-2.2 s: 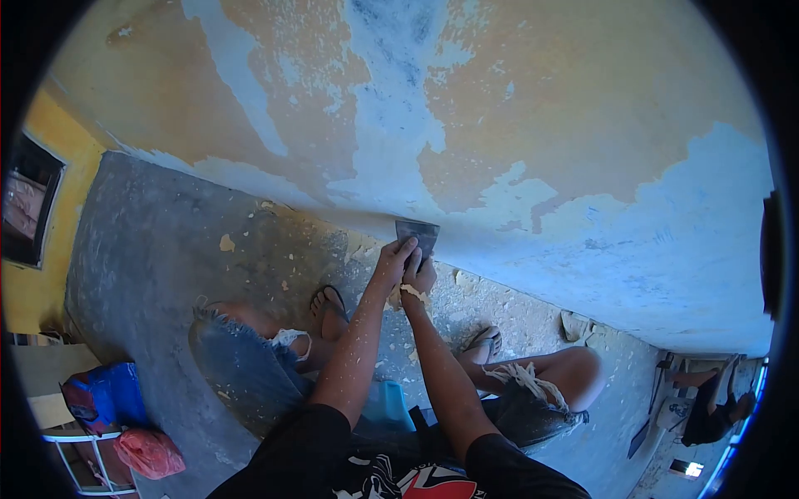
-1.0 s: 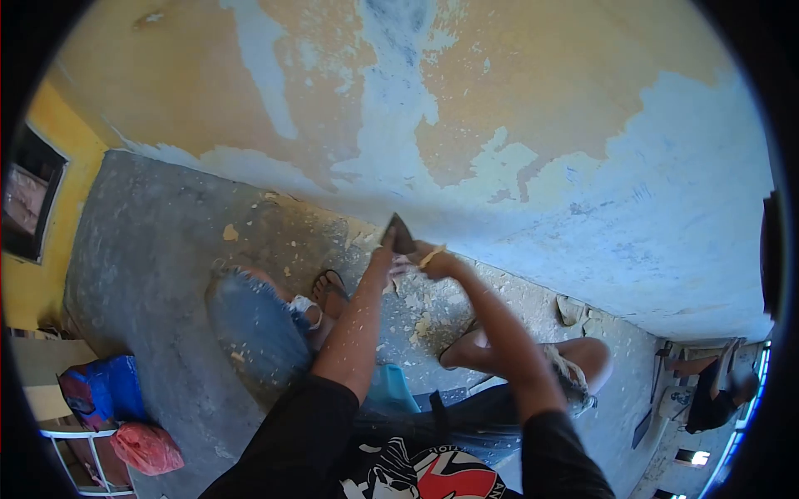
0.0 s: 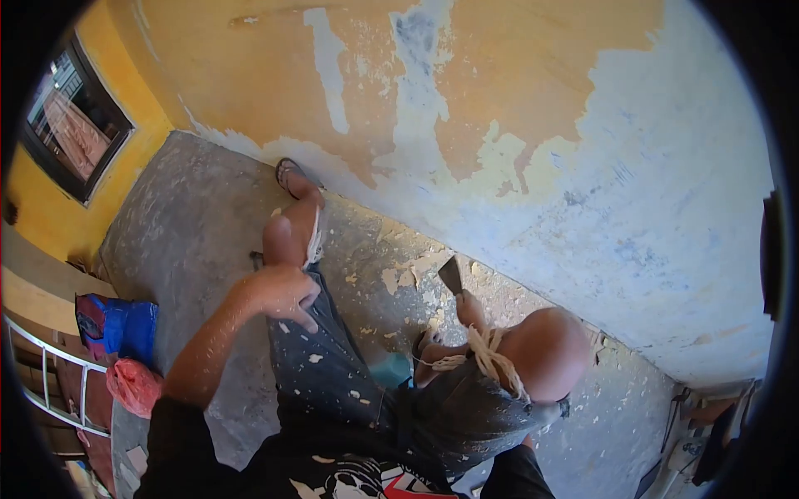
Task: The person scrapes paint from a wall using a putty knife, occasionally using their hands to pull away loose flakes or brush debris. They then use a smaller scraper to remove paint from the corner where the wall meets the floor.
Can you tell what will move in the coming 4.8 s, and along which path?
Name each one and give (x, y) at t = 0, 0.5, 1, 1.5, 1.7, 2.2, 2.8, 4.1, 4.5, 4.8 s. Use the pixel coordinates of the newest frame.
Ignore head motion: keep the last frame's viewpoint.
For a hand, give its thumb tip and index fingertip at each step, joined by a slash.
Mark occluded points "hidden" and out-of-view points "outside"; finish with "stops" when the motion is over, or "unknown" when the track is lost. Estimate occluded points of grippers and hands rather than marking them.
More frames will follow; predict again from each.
metal putty knife with wooden handle: (453, 279) (466, 241) (446, 239) (456, 244) (437, 237) (452, 245) (434, 239) (420, 226) (432, 233) (430, 233)
left hand: (313, 326)/(299, 308) (472, 235)/(485, 252) (452, 236)/(454, 251) (461, 240)/(457, 249) (444, 231)/(446, 242) (458, 242)/(456, 251) (438, 236)/(445, 244) (425, 224)/(435, 232) (436, 228)/(440, 237) (434, 229)/(440, 237)
right hand: (459, 294)/(460, 293) (476, 258)/(475, 252) (451, 249)/(451, 246) (457, 256)/(457, 250) (447, 254)/(447, 250) (451, 260)/(452, 255) (441, 255)/(442, 250) (430, 239)/(430, 236) (440, 251)/(440, 247) (437, 250)/(436, 245)

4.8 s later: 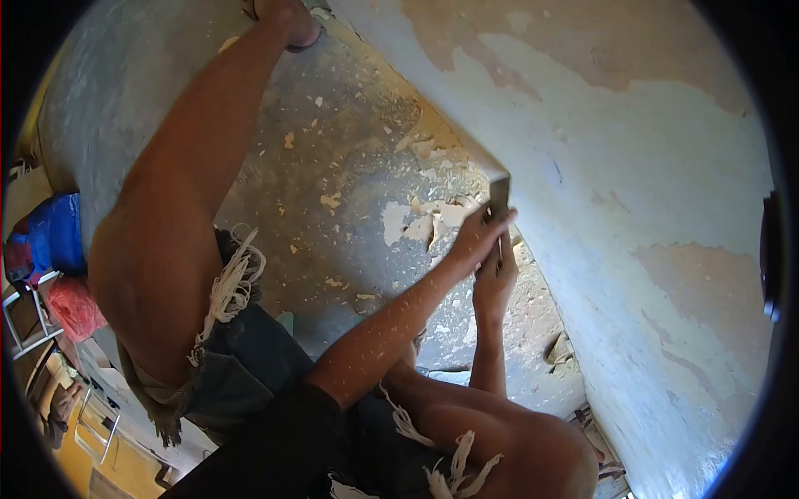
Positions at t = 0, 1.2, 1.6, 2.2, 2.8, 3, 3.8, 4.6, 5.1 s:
metal putty knife with wooden handle: (499, 201) (458, 144) (439, 117) (462, 146) (438, 100) (478, 151) (424, 81) (490, 186) (421, 130)
left hand: (512, 211)/(509, 211) (468, 154)/(477, 158) (457, 129)/(466, 141) (484, 159)/(480, 163) (453, 106)/(465, 116) (497, 156)/(483, 142) (441, 77)/(449, 83) (509, 206)/(487, 171) (412, 124)/(417, 129)
right hand: (496, 246)/(497, 227) (463, 191)/(466, 167) (451, 175)/(453, 156) (469, 203)/(478, 179) (452, 169)/(453, 146) (473, 192)/(481, 167) (439, 131)/(442, 103) (470, 231)/(479, 208) (405, 163)/(404, 151)

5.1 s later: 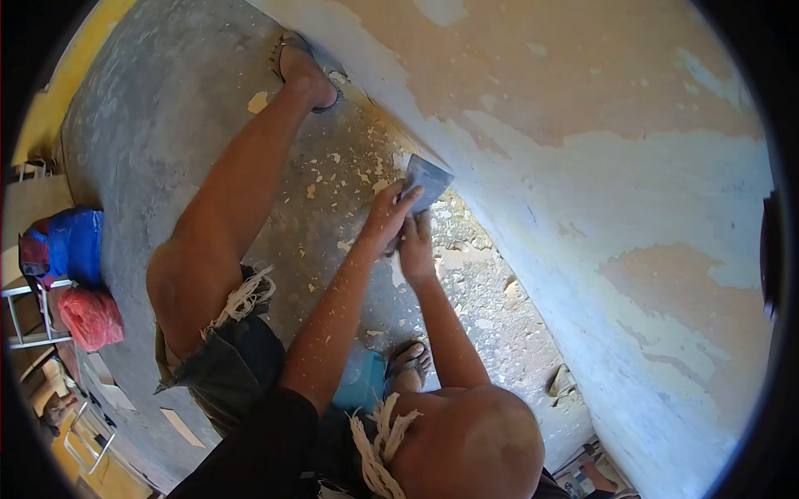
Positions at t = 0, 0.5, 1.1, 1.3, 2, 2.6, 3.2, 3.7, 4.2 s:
metal putty knife with wooden handle: (423, 186) (424, 169) (418, 160) (450, 193) (440, 174) (468, 197) (470, 223) (452, 240) (481, 238)
left hand: (416, 182)/(420, 185) (431, 167)/(425, 166) (404, 166)/(397, 164) (428, 194)/(422, 193) (427, 180)/(421, 175) (449, 201)/(442, 194) (469, 228)/(463, 231) (452, 233)/(459, 247) (478, 216)/(485, 252)
right hand: (410, 214)/(409, 203) (395, 220)/(394, 210) (379, 211)/(384, 202) (412, 233)/(416, 225) (567, 280)/(569, 275) (555, 274)/(554, 269) (552, 293)/(556, 291) (487, 300)/(494, 282) (427, 312)/(433, 301)

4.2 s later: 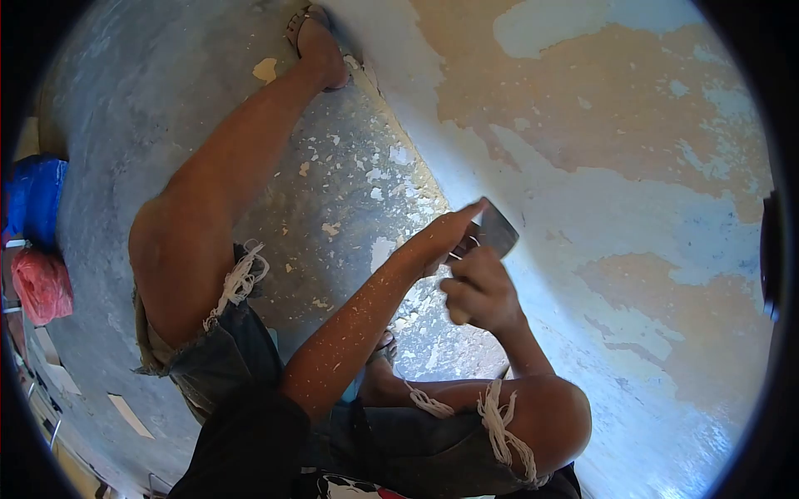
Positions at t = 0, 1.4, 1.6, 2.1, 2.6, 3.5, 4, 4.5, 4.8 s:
metal putty knife with wooden handle: (489, 233) (479, 207) (473, 213) (488, 219) (491, 221) (417, 281) (465, 328) (545, 314) (494, 276)
left hand: (483, 214)/(482, 247) (474, 253)/(476, 197) (471, 257)/(466, 203) (464, 209)/(456, 168) (387, 85)/(381, 58) (423, 258)/(419, 232) (453, 327)/(494, 317) (526, 277)/(587, 260) (519, 271)/(514, 261)
right hand: (440, 294)/(451, 284) (451, 256)/(462, 250) (458, 260)/(471, 261) (451, 274)/(455, 259) (448, 271)/(449, 272) (432, 309)/(427, 280) (552, 445)/(555, 402) (505, 359)/(510, 319) (479, 279)/(459, 272)

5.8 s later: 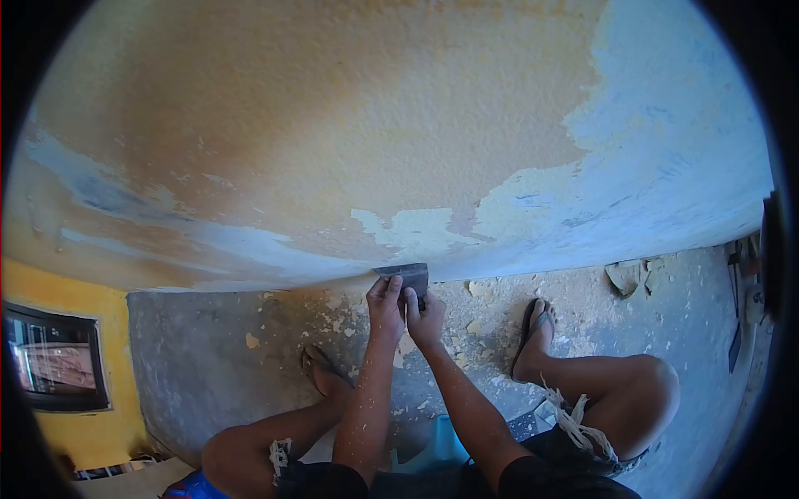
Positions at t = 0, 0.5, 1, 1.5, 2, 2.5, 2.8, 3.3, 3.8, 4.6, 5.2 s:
metal putty knife with wooden handle: (409, 283) (414, 284) (425, 284) (421, 262) (432, 275) (444, 258) (460, 273) (458, 188) (472, 272) (487, 232) (514, 248)
left hand: (395, 277)/(403, 276) (402, 282)/(407, 284) (413, 280)/(419, 282) (407, 258)/(416, 264) (421, 273)/(427, 272) (431, 258)/(438, 260) (450, 272)/(456, 268) (431, 187)/(447, 228) (463, 272)/(469, 276) (472, 235)/(479, 249) (503, 248)/(508, 252)
right hand: (408, 289)/(409, 296) (409, 298)/(412, 300) (417, 297)/(420, 300) (413, 279)/(424, 298) (429, 288)/(436, 300) (437, 274)/(443, 293) (457, 288)/(461, 295) (471, 245)/(469, 271) (468, 292)/(465, 299) (495, 265)/(490, 277) (511, 266)/(512, 285)

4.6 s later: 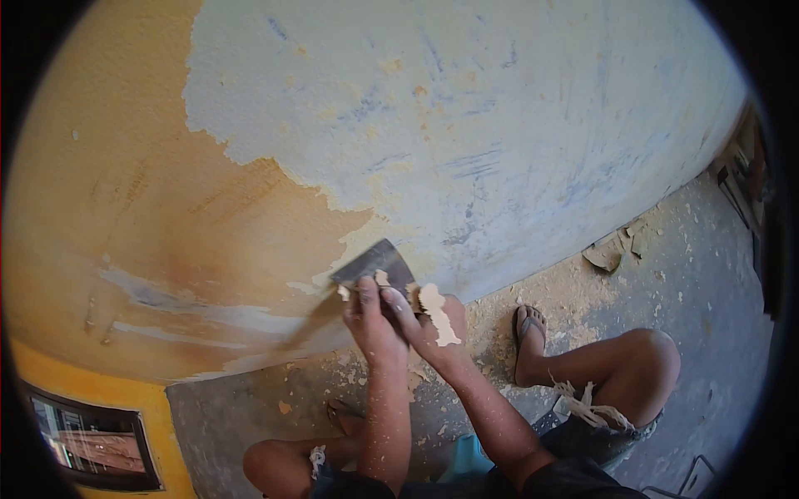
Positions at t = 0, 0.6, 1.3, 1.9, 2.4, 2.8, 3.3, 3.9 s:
metal putty knife with wooden handle: (381, 272) (432, 274) (442, 287) (447, 279) (440, 275) (418, 262) (418, 264) (360, 193)
left hand: (363, 278)/(377, 285) (416, 278)/(428, 279) (426, 290)/(436, 290) (431, 284)/(441, 286) (422, 279)/(433, 287) (398, 266)/(411, 271) (394, 268)/(414, 278) (323, 209)/(353, 220)
right hand: (390, 292)/(406, 302) (433, 289)/(448, 303) (444, 300)/(459, 308) (453, 293)/(469, 301) (459, 301)/(461, 296) (436, 289)/(452, 300) (428, 292)/(448, 310) (383, 252)/(424, 282)

